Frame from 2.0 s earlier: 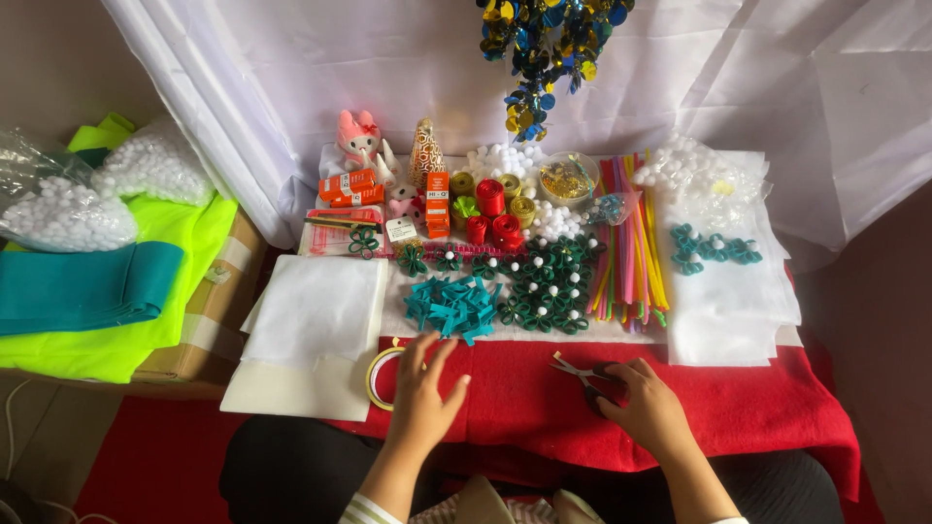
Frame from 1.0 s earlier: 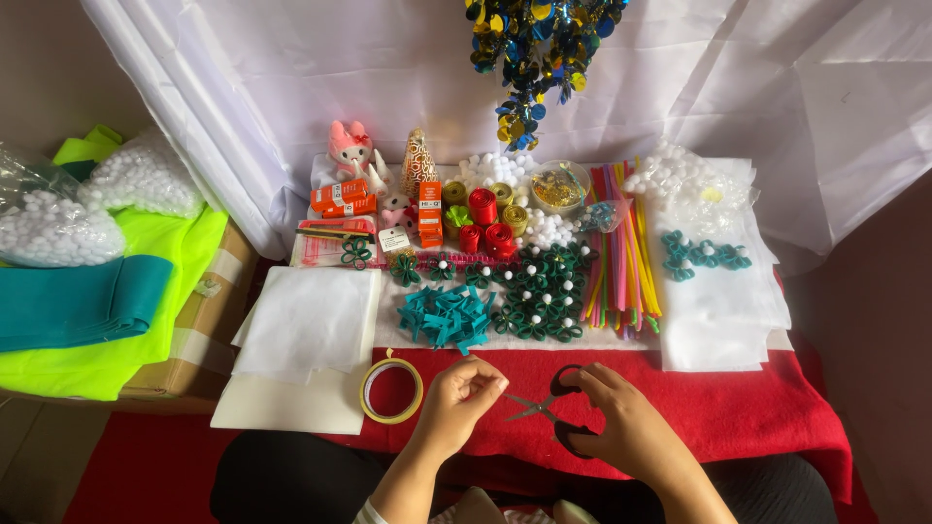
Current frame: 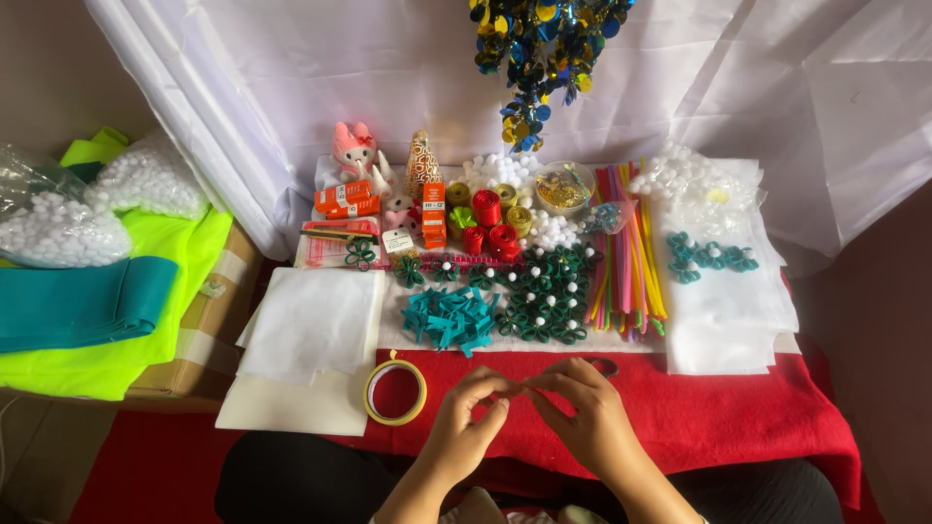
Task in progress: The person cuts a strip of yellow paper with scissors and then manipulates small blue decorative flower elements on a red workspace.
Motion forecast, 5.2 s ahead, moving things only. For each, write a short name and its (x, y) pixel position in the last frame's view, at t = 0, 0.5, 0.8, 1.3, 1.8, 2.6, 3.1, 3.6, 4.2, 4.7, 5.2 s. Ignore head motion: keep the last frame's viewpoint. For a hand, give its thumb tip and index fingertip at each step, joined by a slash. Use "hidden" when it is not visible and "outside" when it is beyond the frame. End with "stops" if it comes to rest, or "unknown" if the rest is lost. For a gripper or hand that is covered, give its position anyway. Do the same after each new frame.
small teal ribbon piece: hidden hidden hidden (433, 316) (456, 346) (530, 392) (531, 397) (528, 397) (526, 395) stops
small yellow tape piece: (520, 386) (543, 378) (549, 374) (548, 372) hidden hidden hidden hidden hidden hidden hidden
left hand: (506, 405)/(523, 394) (488, 377)/(488, 357) (460, 337)/(465, 331) (437, 321)/(435, 310) (461, 357)/(455, 337) (522, 412)/(523, 397) (526, 412)/(525, 402) (522, 407)/(517, 398) (520, 405)/(517, 388) stops
right hand: (533, 398)/(527, 385) (545, 389)/(544, 381) (560, 387)/(556, 371) (561, 389)/(556, 374) (550, 381)/(547, 353) (543, 393)/(550, 343) (545, 400)/(553, 343) (543, 397)/(545, 348) (541, 401)/(546, 348) stops

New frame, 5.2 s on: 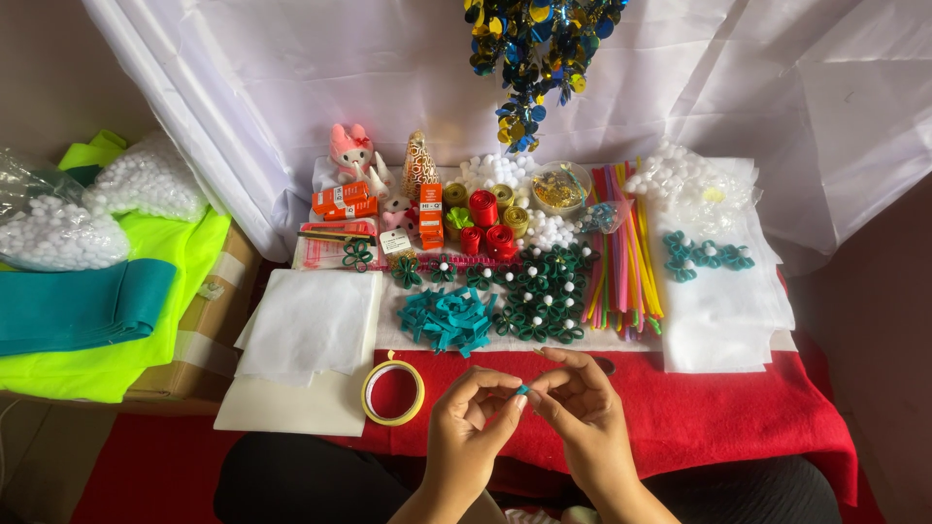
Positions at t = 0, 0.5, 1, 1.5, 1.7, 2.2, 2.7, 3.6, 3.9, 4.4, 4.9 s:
small teal ribbon piece: (523, 392) (524, 392) (513, 390) (511, 391) (513, 390) (511, 390) (509, 388) (525, 391) (526, 396) (530, 407) (536, 408)
left hand: (522, 406)/(518, 385) (520, 403)/(518, 390) (508, 398)/(506, 384) (506, 403)/(507, 390) (510, 403)/(508, 391) (512, 403)/(508, 388) (507, 395)/(503, 383) (518, 407)/(520, 396) (520, 410)/(523, 399) (521, 418)/(530, 407) (520, 424)/(522, 408)
right hand: (534, 400)/(544, 352) (537, 397)/(547, 348) (557, 408)/(539, 382) (545, 416)/(527, 394) (542, 415)/(525, 392) (541, 416)/(526, 392) (535, 419)/(533, 380) (531, 416)/(530, 395) (532, 417)/(531, 397) (529, 419)/(529, 399) (541, 421)/(537, 408)

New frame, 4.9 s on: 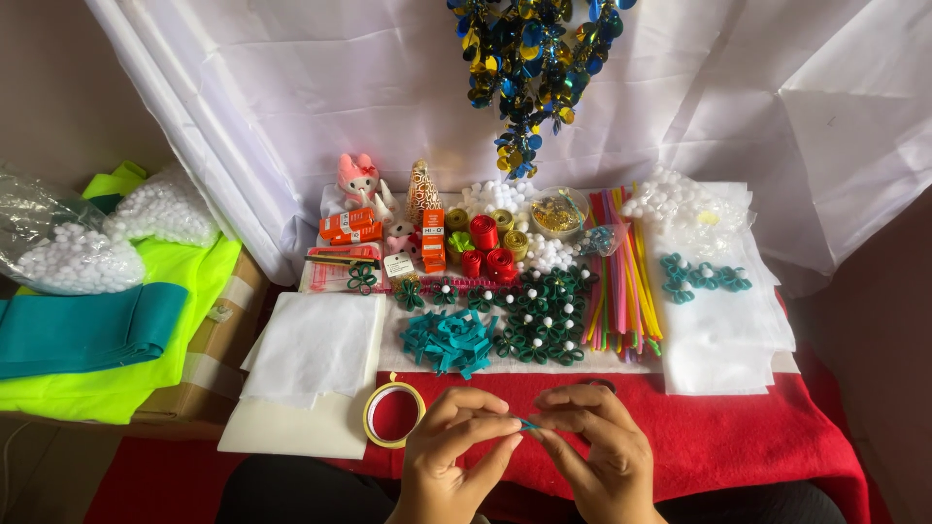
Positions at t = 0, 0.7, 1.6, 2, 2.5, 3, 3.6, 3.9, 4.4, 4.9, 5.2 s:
black-handled scissors: (591, 386) (579, 403) (610, 420) (591, 444) (598, 473) (611, 478) stops
roll of yellow tape: (393, 415) (393, 415) (408, 410) (451, 466) (498, 494) (524, 508) stops
small teal ribbon piece: (527, 425) (505, 396) (498, 396) stops
left hand: (517, 442)/(518, 426) (496, 406)/(497, 401) (433, 439)/(413, 373) outside/(472, 404) (493, 515)/(518, 438) outside/(547, 456) outside/(543, 445) (514, 523)/(543, 447) stops
right hand: (539, 439)/(534, 426) (588, 427)/(586, 390) (625, 447)/(623, 430) (590, 491)/(597, 455) (612, 513)/(617, 485) outside/(634, 491) outside/(639, 487) outside/(639, 488) outside/(640, 490) outside/(645, 491) outside/(645, 491)

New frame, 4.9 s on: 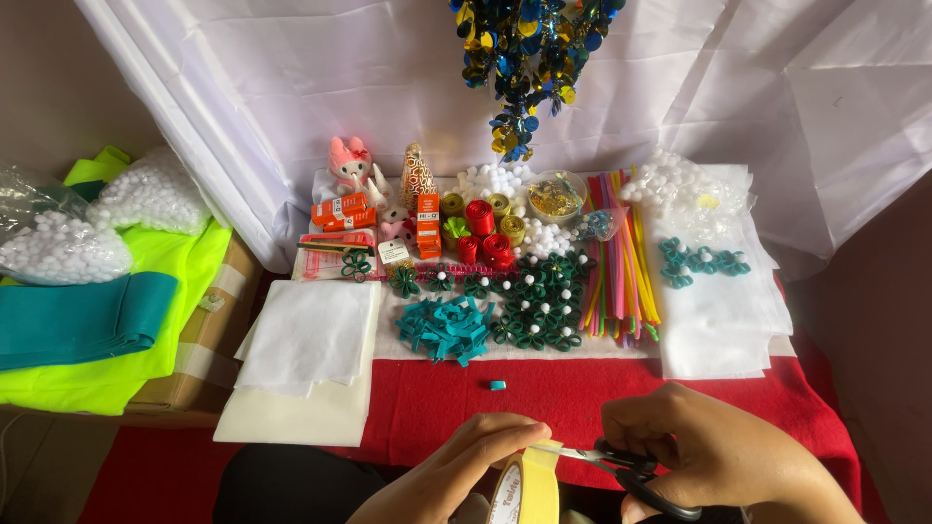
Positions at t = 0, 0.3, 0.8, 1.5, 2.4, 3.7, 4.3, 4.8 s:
black-handled scissors: (609, 461) (608, 460) (608, 457) (595, 406) (612, 405) (569, 441) (546, 453) (544, 454)
roll of yellow tape: (524, 495) (524, 495) (521, 493) (448, 421) (401, 396) stops
small yellow tape strip: hidden hidden (543, 442) (442, 342) (528, 399) (515, 391) (523, 398) (519, 398)
left hand: (509, 507)/(541, 435) (509, 508)/(541, 436) (509, 509)/(535, 436) (463, 475)/(439, 341) (480, 450)/(493, 374) (504, 406)/(515, 393) (506, 409)/(516, 398) (506, 410)/(516, 401)
right hand: outside/(645, 477) (613, 518)/(645, 477) (611, 513)/(647, 471) (603, 449)/(600, 406) (568, 428)/(575, 394) (549, 476)/(546, 432) (526, 488)/(541, 478) (527, 486)/(543, 480)

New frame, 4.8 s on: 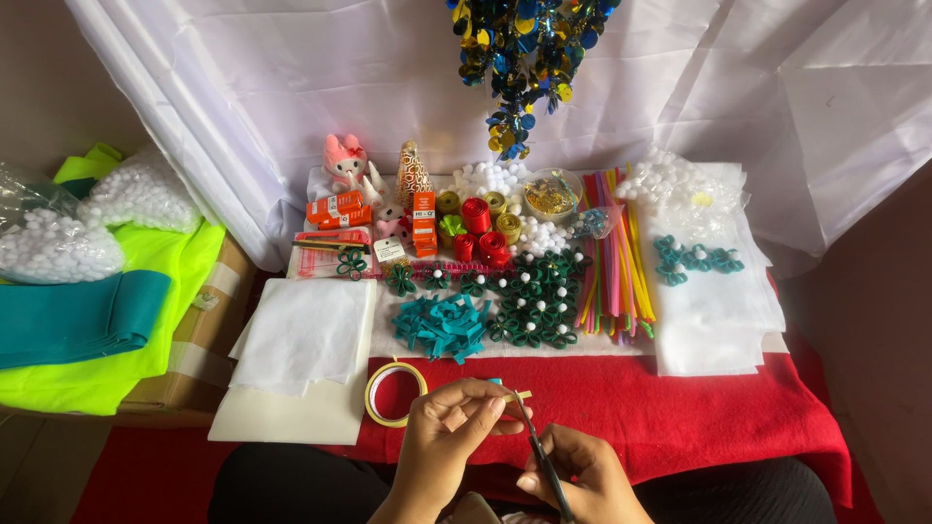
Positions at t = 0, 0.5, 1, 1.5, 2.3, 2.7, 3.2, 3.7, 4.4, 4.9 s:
black-handled scissors: (539, 451) (541, 448) (570, 398) (574, 394) (577, 384) stops
small teal ribbon piece: hidden hidden hidden hidden hidden hidden (425, 307) (526, 389) (534, 410) (532, 411)
small yellow tape strip: (514, 396) (509, 396) (482, 368) (502, 379) (534, 392) (551, 387) (552, 389) hidden hidden hidden
small yellow tape piece: hidden (521, 397) (535, 373) stops
left hand: (500, 407)/(511, 398) (501, 406)/(512, 397) (470, 387)/(483, 374) (482, 397)/(503, 386) (497, 400)/(500, 375) (429, 328)/(439, 305) (426, 314)/(426, 303) (518, 418)/(534, 399) (529, 431)/(523, 422) (526, 430)/(518, 419)
right hand: (522, 483)/(537, 477) (521, 476)/(540, 472) (571, 427)/(576, 386) (571, 399)/(570, 390) (541, 398)/(543, 396) (563, 396)/(564, 395) (564, 398)/(563, 396) (548, 393)/(556, 351) (550, 411)/(561, 362) (549, 421)/(562, 365)

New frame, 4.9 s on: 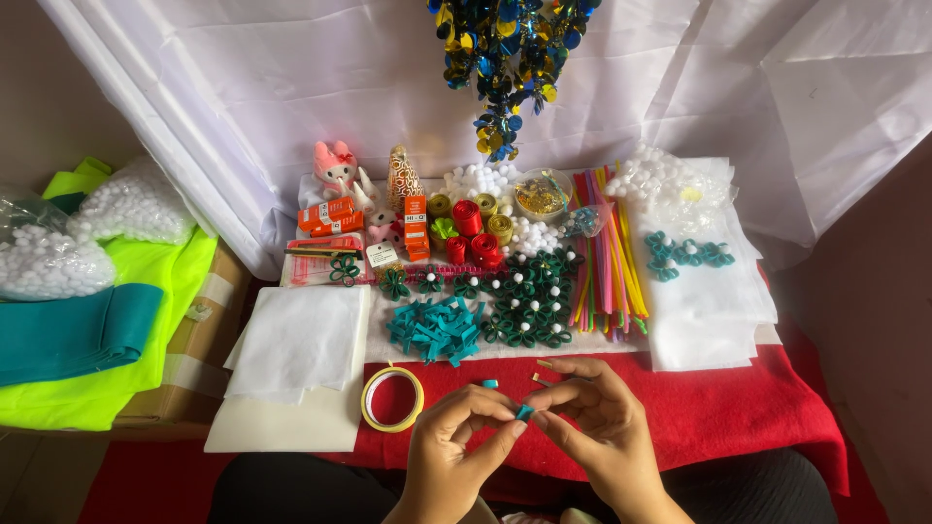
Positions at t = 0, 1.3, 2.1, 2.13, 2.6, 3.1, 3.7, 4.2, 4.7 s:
small teal ribbon piece: (524, 413) (512, 413) (510, 416) (510, 416) (498, 415) (506, 413) (519, 416) (523, 429) (529, 433)
left hand: (519, 434)/(510, 423) (509, 427)/(509, 410) (512, 424)/(509, 409) (512, 424)/(509, 410) (511, 427)/(507, 404) (507, 423)/(502, 412) (512, 431)/(510, 423) (515, 445)/(521, 438) (515, 454)/(527, 438)
right hand: (542, 423)/(554, 367) (542, 446)/(531, 416) (538, 439)/(524, 419) (538, 439)/(524, 420) (538, 440)/(524, 419) (529, 452)/(531, 433) stops

